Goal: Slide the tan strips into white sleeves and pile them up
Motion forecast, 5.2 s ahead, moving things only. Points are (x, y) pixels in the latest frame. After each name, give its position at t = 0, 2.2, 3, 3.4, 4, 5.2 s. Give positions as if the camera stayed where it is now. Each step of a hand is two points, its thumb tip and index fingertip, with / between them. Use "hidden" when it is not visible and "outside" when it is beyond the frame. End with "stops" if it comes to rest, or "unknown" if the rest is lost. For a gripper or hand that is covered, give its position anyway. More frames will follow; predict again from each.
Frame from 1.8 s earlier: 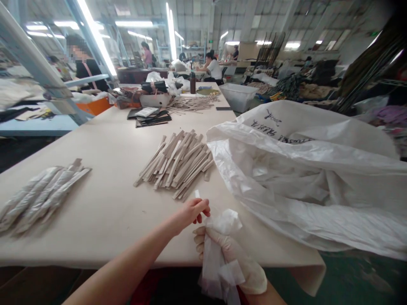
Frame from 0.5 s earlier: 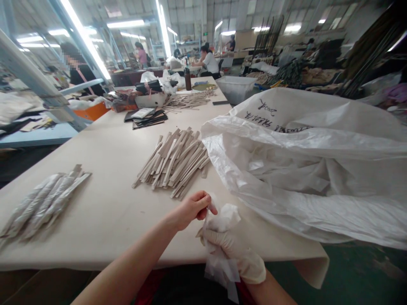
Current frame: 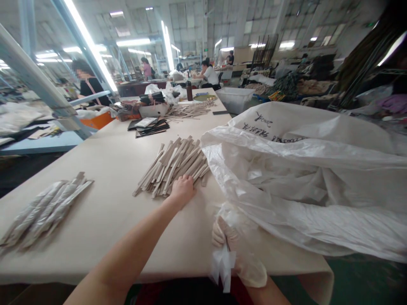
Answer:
bunch of white sleeves: (225, 241) (207, 248) (212, 254) (212, 255) (218, 249) (216, 244)
bunch of tan strips: (191, 172) (181, 230) (195, 225) (196, 227) (174, 228) (162, 254)
left hand: (198, 188)/(195, 183) (185, 245)/(179, 249) (201, 238)/(199, 235) (199, 243)/(199, 236) (177, 231)/(179, 241) (164, 268)/(160, 277)
right hand: (219, 218)/(223, 235) (202, 219)/(206, 238) (204, 225)/(199, 231) (204, 225)/(199, 230) (209, 216)/(214, 233) (208, 216)/(214, 225)

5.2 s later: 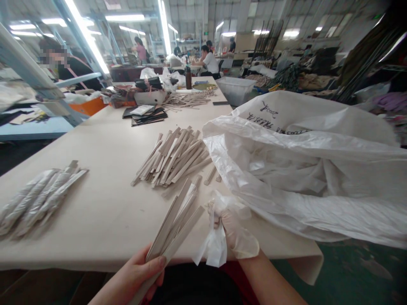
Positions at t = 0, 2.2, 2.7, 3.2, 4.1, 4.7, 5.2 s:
bunch of white sleeves: (218, 232) hidden (218, 244) (205, 244) (207, 255) (213, 246) (212, 222)
bunch of tan strips: (164, 241) (177, 236) (166, 238) (172, 221) (190, 204) (171, 197) (157, 247)
left hand: (167, 255)/(162, 264) (181, 253)/(178, 252) (178, 256)/(173, 252) (179, 231)/(175, 234) (190, 217)/(186, 218) (176, 202)/(176, 211) (154, 266)/(160, 260)

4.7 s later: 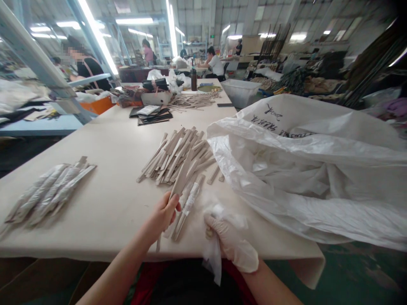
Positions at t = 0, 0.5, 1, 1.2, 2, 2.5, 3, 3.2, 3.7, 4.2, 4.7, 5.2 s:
bunch of white sleeves: (216, 241) (215, 219) (215, 220) (205, 239) (214, 232) (212, 237) (211, 241) (217, 228) (219, 220) (216, 220) (203, 243) (200, 241)
bunch of tan strips: (176, 193) (162, 240) (164, 238) (172, 225) (172, 208) (195, 210) (190, 205) (184, 209) (167, 230) (168, 226) (180, 219) (188, 216)
left hand: (181, 198)/(180, 207) (160, 255)/(164, 252) (169, 250)/(167, 257) (175, 235)/(173, 243) (178, 207)/(177, 215) (197, 218)/(192, 221) (196, 217)/(191, 219) (183, 219)/(186, 223) (162, 241)/(164, 244) (167, 237)/(167, 237) (174, 228)/(175, 220) (181, 224)/(180, 223)
right hand: (204, 216)/(207, 226) (209, 194)/(209, 200) (206, 198)/(210, 212) (189, 223)/(193, 233) (203, 204)/(203, 211) (204, 210)/(198, 213) (204, 213)/(201, 218) (212, 202)/(212, 212) (213, 194)/(214, 202) (205, 200)/(207, 209) (189, 218)/(190, 229) (201, 205)/(201, 221)

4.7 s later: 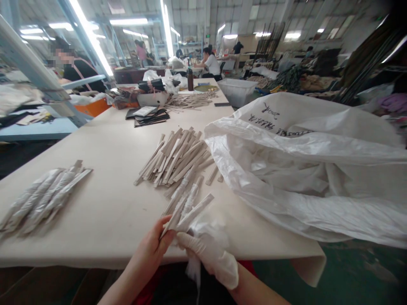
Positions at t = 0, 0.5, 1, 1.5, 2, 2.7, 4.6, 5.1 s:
bunch of white sleeves: (202, 246) (199, 243) (209, 241) (220, 240) (216, 234) hidden hidden (216, 230)
bunch of tan strips: (178, 222) (186, 218) (190, 205) (185, 209) (171, 225) (181, 228) hidden hidden
small bunch of tan strips: hidden hidden hidden hidden hidden hidden (177, 152) (164, 175)
left hand: (172, 231)/(174, 223) (179, 226)/(179, 225) (191, 208)/(187, 218) (183, 216)/(185, 220) (172, 231)/(171, 226) (172, 239)/(174, 232) (174, 161)/(172, 160) (165, 182)/(163, 186)
right hand: (187, 220)/(188, 232) (200, 207)/(200, 223) unknown

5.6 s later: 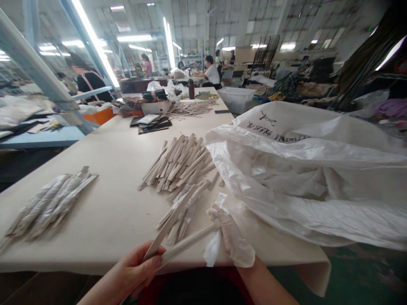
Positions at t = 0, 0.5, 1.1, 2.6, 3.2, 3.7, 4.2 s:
bunch of white sleeves: (218, 232) (221, 236) (204, 257) (213, 257) (223, 245) (208, 258) (211, 256)
small bunch of tan strips: (169, 239) (165, 240) (188, 229) (197, 214) (182, 237) (190, 232) (198, 227)
left hand: (161, 254)/(163, 254) (157, 255)/(158, 256) (178, 243)/(178, 238) (198, 228)/(196, 235) (160, 257)/(162, 258) (182, 248)/(182, 238) (186, 239)/(184, 245)
right hand: (215, 206)/(214, 214) (213, 211)/(212, 220) (200, 221)/(197, 234) (203, 228)/(204, 236) (220, 206)/(218, 220) (193, 231)/(196, 244) (212, 216)/(204, 231)

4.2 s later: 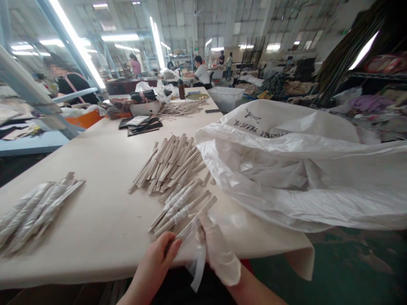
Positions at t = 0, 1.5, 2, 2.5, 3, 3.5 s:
bunch of white sleeves: (202, 252) (216, 240) (216, 218) (220, 217) (217, 231) (212, 242)
bundle of sleeved strips: (178, 210) (71, 195) (73, 202) stops
handful of tan strips: hidden hidden (183, 166) (188, 167) (176, 177) hidden
left hand: (178, 238)/(176, 245) (65, 212)/(56, 199) (166, 185)/(167, 174) (200, 175)/(201, 170) (188, 178)/(186, 173) unknown
right hand: (203, 214)/(195, 229) (199, 214)/(190, 217) (205, 211)/(194, 215) (205, 209)/(193, 215) (205, 213)/(200, 209) (203, 213)/(198, 211)

